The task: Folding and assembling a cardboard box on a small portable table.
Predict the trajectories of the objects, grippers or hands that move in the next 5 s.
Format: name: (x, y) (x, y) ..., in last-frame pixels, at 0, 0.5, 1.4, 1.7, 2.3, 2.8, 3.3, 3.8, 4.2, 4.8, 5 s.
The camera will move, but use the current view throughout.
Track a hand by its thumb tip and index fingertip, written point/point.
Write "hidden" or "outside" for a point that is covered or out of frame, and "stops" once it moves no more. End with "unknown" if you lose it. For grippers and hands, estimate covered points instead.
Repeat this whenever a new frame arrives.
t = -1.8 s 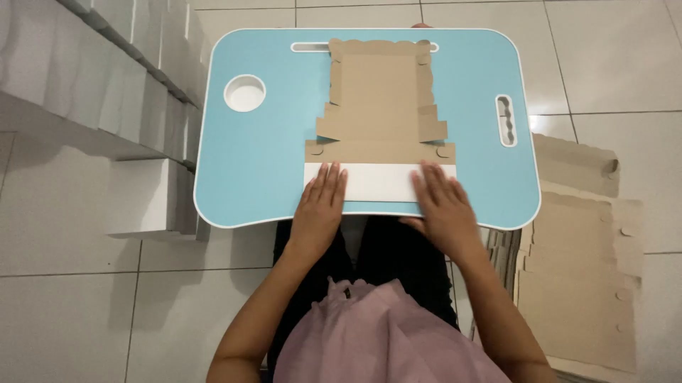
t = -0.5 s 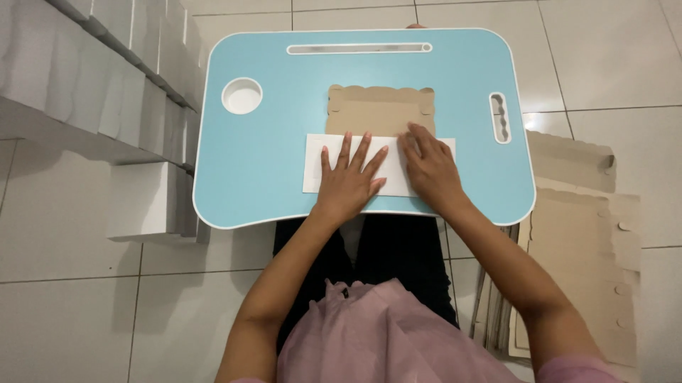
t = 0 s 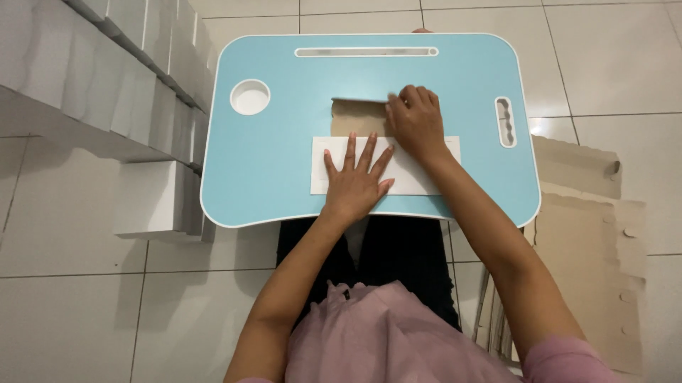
left hand: (391, 178)/(390, 150) (379, 132)/(368, 109) (365, 128)/(351, 100) (375, 121)/(354, 95) (398, 169)/(392, 135) (347, 170)/(343, 125) (350, 184)/(347, 187) (375, 210)/(372, 184) (338, 225)/(329, 180) (331, 204)/(336, 210) (348, 207)/(360, 210)
right hand: (387, 104)/(390, 98) (368, 126)/(374, 108) (390, 121)/(396, 98) (382, 120)/(389, 97) (411, 155)/(418, 128) (412, 156)/(406, 127) (439, 186)/(421, 183) (380, 222)/(383, 189) (441, 215)/(438, 177) (459, 194)/(451, 197) (448, 215)/(474, 188)

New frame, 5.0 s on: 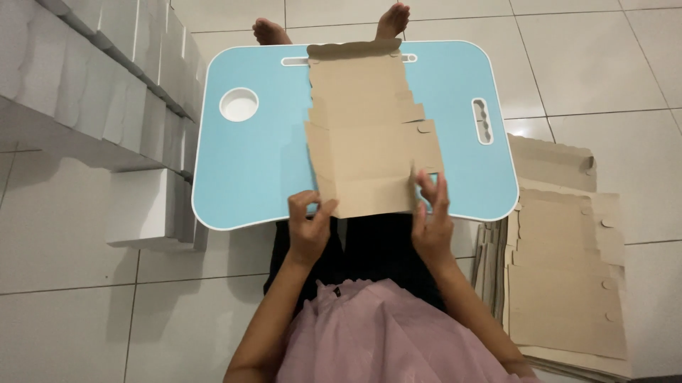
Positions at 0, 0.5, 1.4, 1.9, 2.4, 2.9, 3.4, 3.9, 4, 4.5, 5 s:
white and brown cardboard box: (367, 133) (360, 128) (348, 126) (347, 130) (351, 129) (359, 155) stops
left hand: (327, 199)/(339, 200) (377, 214)/(382, 187) (373, 206)/(375, 193) (266, 170)/(260, 147) (342, 129)/(335, 109) (361, 167)/(350, 141) (364, 174)/(354, 148) (365, 173)/(355, 146) (363, 170)/(357, 145) (308, 106)/(306, 80) (339, 97)/(322, 72)
right hand: (423, 202)/(445, 173) (399, 209)/(386, 201) (378, 112)/(393, 81) (358, 139)/(371, 107) (353, 139)/(368, 107) (412, 86)/(410, 84) (395, 71)/(399, 71) (355, 86)/(368, 72) (344, 96)/(365, 72) (340, 97)/(362, 71) (338, 95)/(361, 68)

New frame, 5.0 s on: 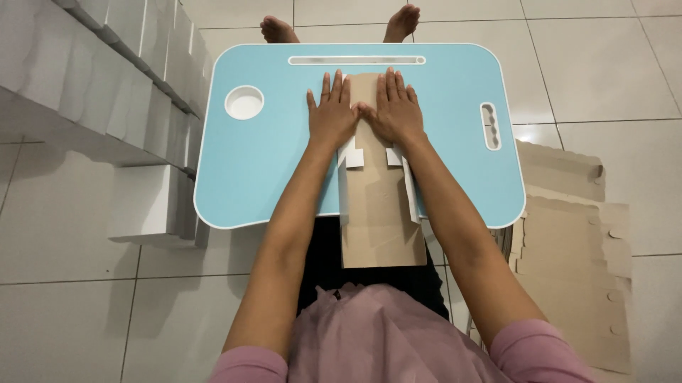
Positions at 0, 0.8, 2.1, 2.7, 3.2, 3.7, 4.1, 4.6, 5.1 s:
white and brown cardboard box: (376, 168) (385, 174) (382, 170) (389, 168) (376, 156) (368, 150) (371, 153) (378, 150) (399, 150)
left hand: (360, 104)/(344, 77) (317, 183)/(313, 149) (371, 254)/(369, 235) (342, 210)/(342, 206) (399, 230)/(401, 214) (388, 215)/(383, 197) (397, 217)/(396, 201) (382, 212)/(399, 194) (382, 209)/(377, 180)
right hand: (359, 102)/(383, 76) (454, 172)/(439, 145) (412, 249)/(409, 230) (427, 208)/(443, 233) (413, 207)/(411, 226) (405, 210)/(414, 190) (402, 209)/(408, 197) (429, 194)/(424, 190) (385, 233)/(392, 214)

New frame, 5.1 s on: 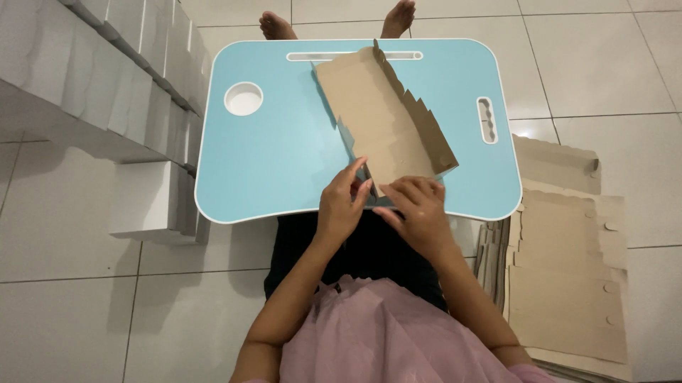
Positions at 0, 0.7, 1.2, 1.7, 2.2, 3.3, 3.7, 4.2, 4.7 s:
white and brown cardboard box: (385, 126) (386, 126) (382, 125) (351, 122) (353, 113) (342, 115) (340, 115) (354, 105) (372, 109)
left hand: (369, 183)/(364, 155) (368, 181)/(358, 156) (368, 180)/(357, 166) (373, 99)/(365, 91) (377, 86)/(379, 90) (380, 131)/(385, 122) (381, 133)/(384, 125) (390, 141)/(388, 141) (318, 118)/(326, 108)
right hand: (374, 206)/(380, 187) (391, 189)/(389, 176) (362, 200)/(361, 191) (426, 126)/(425, 132) (396, 130)/(394, 137) (403, 131)/(401, 138) (403, 132)/(403, 142) (397, 128)/(398, 138) (419, 101)/(420, 94)

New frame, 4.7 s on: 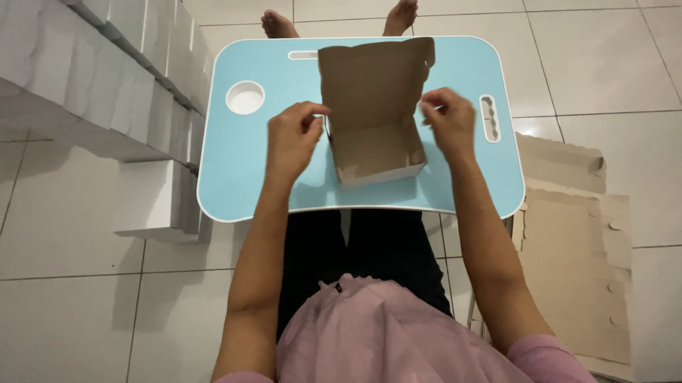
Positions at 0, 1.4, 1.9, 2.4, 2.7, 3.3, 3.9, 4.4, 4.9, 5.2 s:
white and brown cardboard box: (374, 115) (387, 118) (387, 117) (387, 119) (386, 121) (386, 118) (388, 111) (391, 116) (386, 105) (379, 109)
left hand: (319, 125)/(328, 114) (329, 140)/(325, 126) (336, 133)/(325, 127) (335, 131)/(324, 126) (335, 130)/(323, 126) (334, 133)/(324, 127) (334, 131)/(324, 127) (327, 127)/(327, 115) (342, 138)/(330, 115) (335, 133)/(315, 99)
right hand: (422, 107)/(423, 99) (343, 128)/(344, 127) (344, 129)/(349, 129) (344, 131)/(349, 133) (345, 133)/(348, 137) (343, 132)/(344, 134) (353, 124)/(346, 126) (352, 121)/(348, 123) (346, 128)/(340, 128) (352, 133)/(340, 129)

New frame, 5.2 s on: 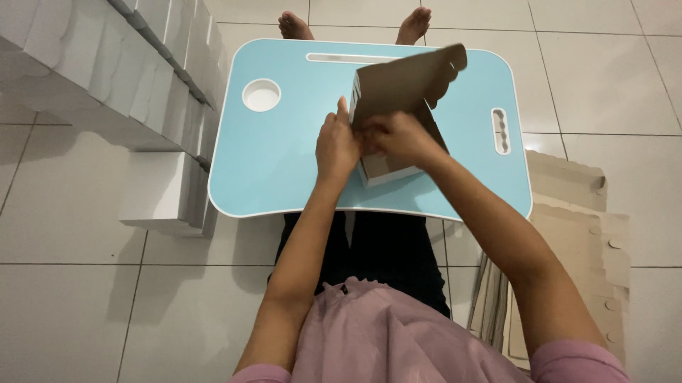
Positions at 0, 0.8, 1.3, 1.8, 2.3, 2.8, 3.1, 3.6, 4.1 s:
white and brown cardboard box: (401, 115) (403, 122) (379, 105) (380, 122) (368, 131) (367, 138) (365, 135) (386, 135) (413, 144)
left hand: (356, 136)/(339, 101) (352, 121)/(348, 83) (336, 108)/(324, 58) (403, 108)/(399, 104) (398, 116)/(400, 104) (406, 129)/(404, 115) (408, 135)/(407, 118) (341, 116)/(319, 97) (382, 124)/(375, 128)
right hand: (374, 136)/(361, 132) (430, 113)/(433, 106) (414, 113)/(423, 99) (416, 122)/(421, 111) (412, 119)/(412, 112) (406, 129)/(411, 121) (400, 131)/(422, 115) (438, 117)/(455, 80) (406, 140)/(415, 140)

